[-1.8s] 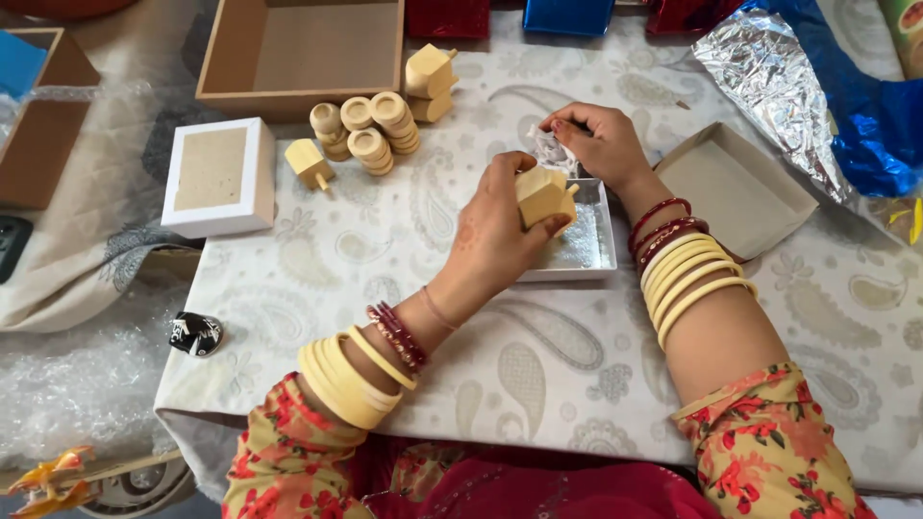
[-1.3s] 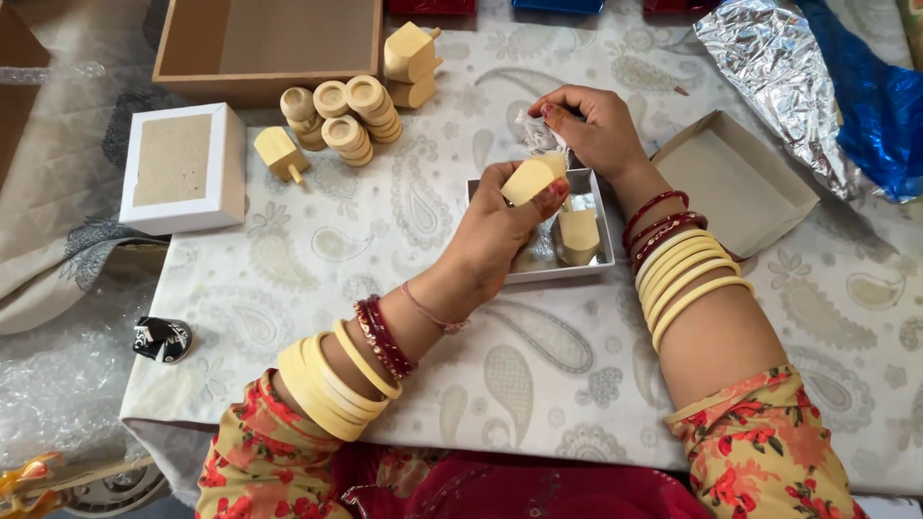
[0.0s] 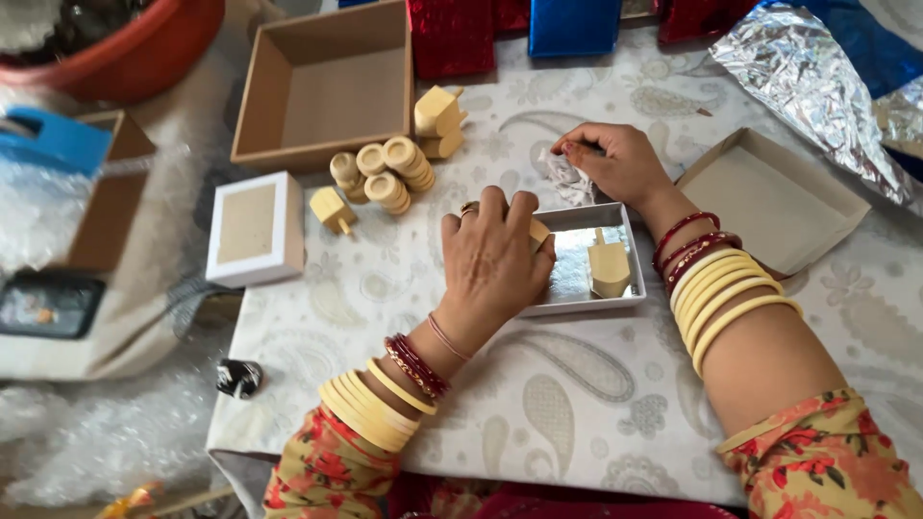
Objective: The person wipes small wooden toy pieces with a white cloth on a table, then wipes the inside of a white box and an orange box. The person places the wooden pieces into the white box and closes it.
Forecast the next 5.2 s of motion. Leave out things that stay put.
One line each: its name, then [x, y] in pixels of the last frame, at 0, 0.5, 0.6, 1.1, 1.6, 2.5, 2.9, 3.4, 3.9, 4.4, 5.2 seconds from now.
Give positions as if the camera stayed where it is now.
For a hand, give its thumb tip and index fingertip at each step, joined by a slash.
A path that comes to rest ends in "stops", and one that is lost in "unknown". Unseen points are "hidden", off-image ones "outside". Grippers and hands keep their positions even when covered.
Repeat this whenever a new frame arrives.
wooden spinning top: [535, 232] [525, 264] [524, 265] [512, 252] [515, 257] [515, 257] [515, 257] hidden hidden hidden hidden
stack of wooden discs: [385, 190] [385, 190] [385, 190] [385, 190] [385, 190] [383, 187] [478, 225] [560, 233] [556, 246] [561, 258] [562, 247]
left hand: [551, 243]/[533, 208] [529, 297]/[528, 237] [530, 295]/[532, 240] [508, 270]/[533, 245] [359, 164]/[344, 138] [405, 194]/[350, 155] [493, 245]/[481, 197] [548, 250]/[564, 211] [572, 274]/[571, 222] [587, 291]/[570, 242] [549, 265]/[572, 225]

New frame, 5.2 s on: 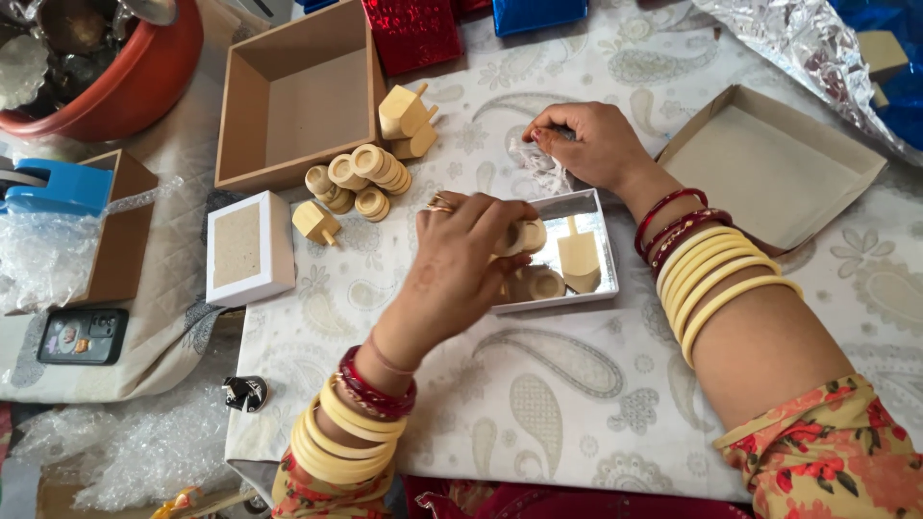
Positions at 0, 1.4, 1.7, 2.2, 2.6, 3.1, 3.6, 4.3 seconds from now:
crumpled white cloth: [539, 164] [540, 163] [544, 160] [547, 157] [538, 149] [565, 150] stops
stack of wooden discs: [522, 238] [535, 242] [532, 243] [507, 216] [523, 220] [542, 224] [561, 228] [545, 248]
left hand: [517, 257]/[533, 214] [548, 272]/[545, 263] [543, 274]/[539, 274] [524, 236]/[519, 218] [557, 227]/[548, 237] [564, 229]/[570, 214] [555, 237]/[573, 214] [546, 234]/[541, 188]
right hand: [537, 135]/[530, 131] [536, 137]/[530, 135] [540, 133]/[534, 132] [540, 133]/[535, 135] [540, 132]/[532, 135] [548, 123]/[539, 126] [556, 123]/[550, 126] [552, 127]/[547, 129]

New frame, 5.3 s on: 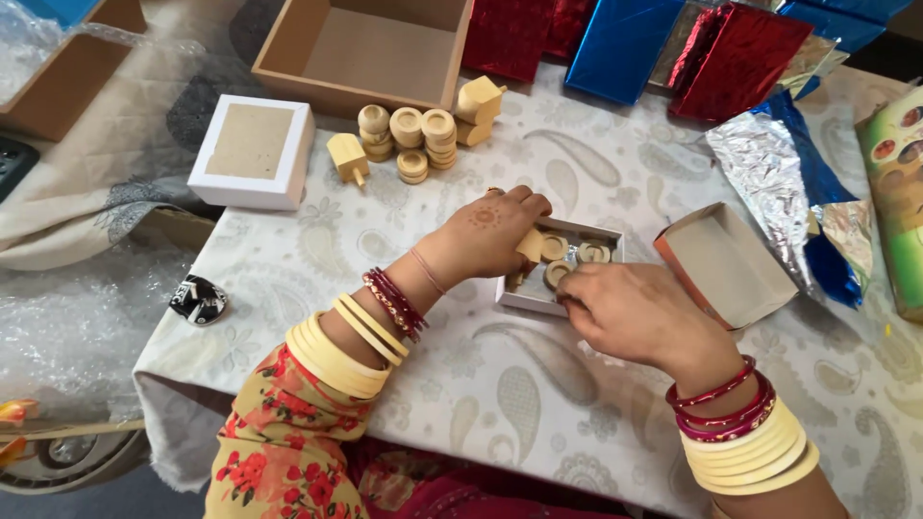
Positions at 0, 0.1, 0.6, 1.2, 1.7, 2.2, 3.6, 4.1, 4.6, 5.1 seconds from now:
crumpled white cloth: [604, 343] [608, 362] [592, 360] [591, 359] hidden hidden [627, 294] [615, 315] [608, 274] [622, 267]
stack of wooden discs: [562, 259] [561, 260] [552, 250] [555, 248] [551, 241] stops
stack of wooden discs: [438, 125] [438, 125] [438, 125] [438, 125] [438, 125] [438, 125] [550, 225] [528, 188] [555, 214] [588, 217]
left hand: [527, 266]/[546, 215] [526, 264]/[546, 215] [531, 264]/[545, 212] [534, 261]/[546, 215] [540, 216]/[549, 166] [359, 76]/[333, 43] [567, 236]/[574, 217] [558, 201]/[549, 189] [568, 217]/[578, 174] [572, 242]/[575, 192]
right hand: [574, 306]/[572, 301] [565, 305]/[577, 305] [548, 306]/[551, 291] [563, 307]/[557, 273] [581, 260]/[577, 231] [570, 301]/[567, 235] [590, 246]/[587, 223] [571, 277]/[583, 263] [572, 249]/[577, 202] [595, 238]/[603, 219]

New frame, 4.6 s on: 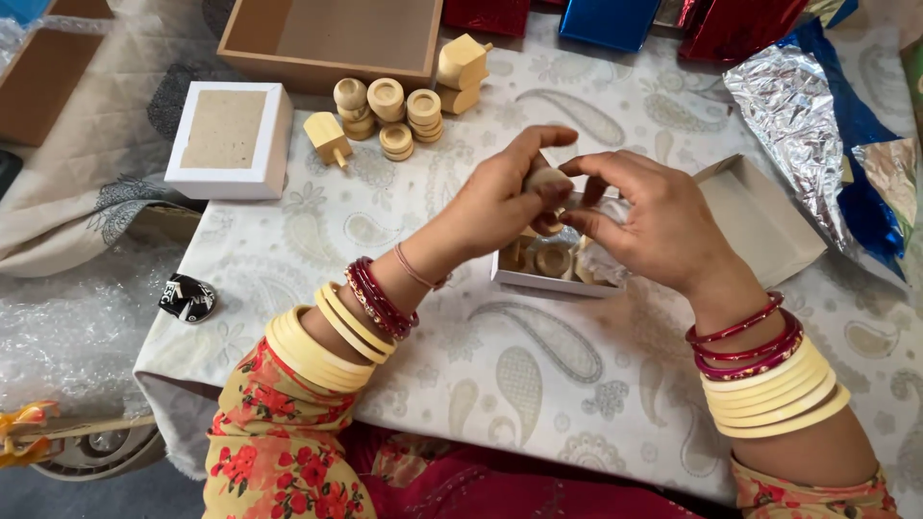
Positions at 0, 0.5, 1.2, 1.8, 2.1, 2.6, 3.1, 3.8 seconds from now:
crumpled white cloth: [609, 248] [626, 238] [649, 244] [675, 251] [738, 238] [713, 238] [645, 261] hidden
stack of wooden discs: [549, 185] [585, 185] [567, 231] [554, 264] stops
round wooden disc: [423, 105] [423, 105] [423, 105] [431, 102] [436, 101] [554, 217] [548, 225] [548, 225]
left hand: [563, 187]/[573, 138] [569, 215]/[568, 159] [498, 133]/[494, 112] [423, 106]/[430, 91] [446, 107]/[440, 101] [540, 260]/[543, 263] [531, 247]/[531, 207] [547, 258]/[553, 203]
right hand: [568, 222]/[571, 170] [595, 207]/[602, 186] [582, 235]/[570, 222] [644, 187]/[649, 136] [712, 152]/[712, 121] [681, 162]/[672, 125] [607, 212]/[600, 204] [561, 261]/[567, 240]

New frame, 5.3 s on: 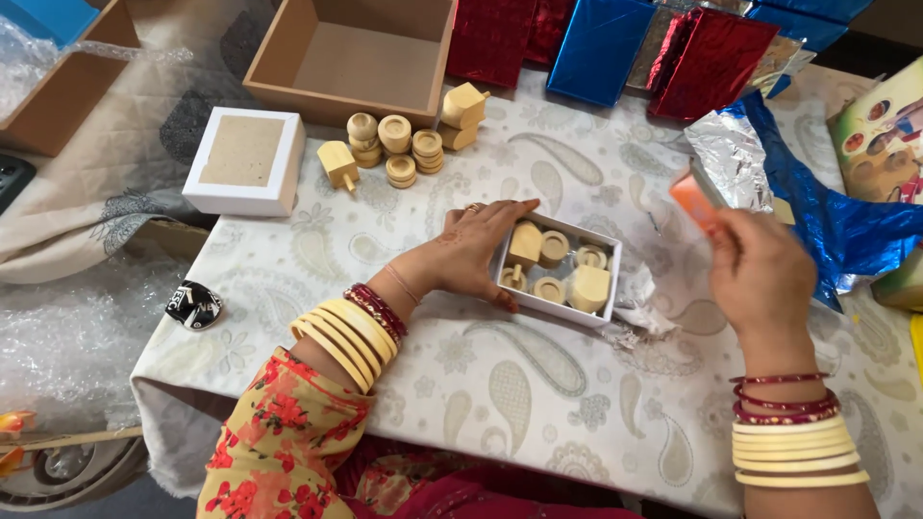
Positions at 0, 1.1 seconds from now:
orange box lid with grey inside: [695, 199] [537, 185]
left hand: [511, 315]/[535, 201] [488, 191]/[490, 175]
right hand: [710, 242]/[705, 236] [645, 309]/[645, 254]

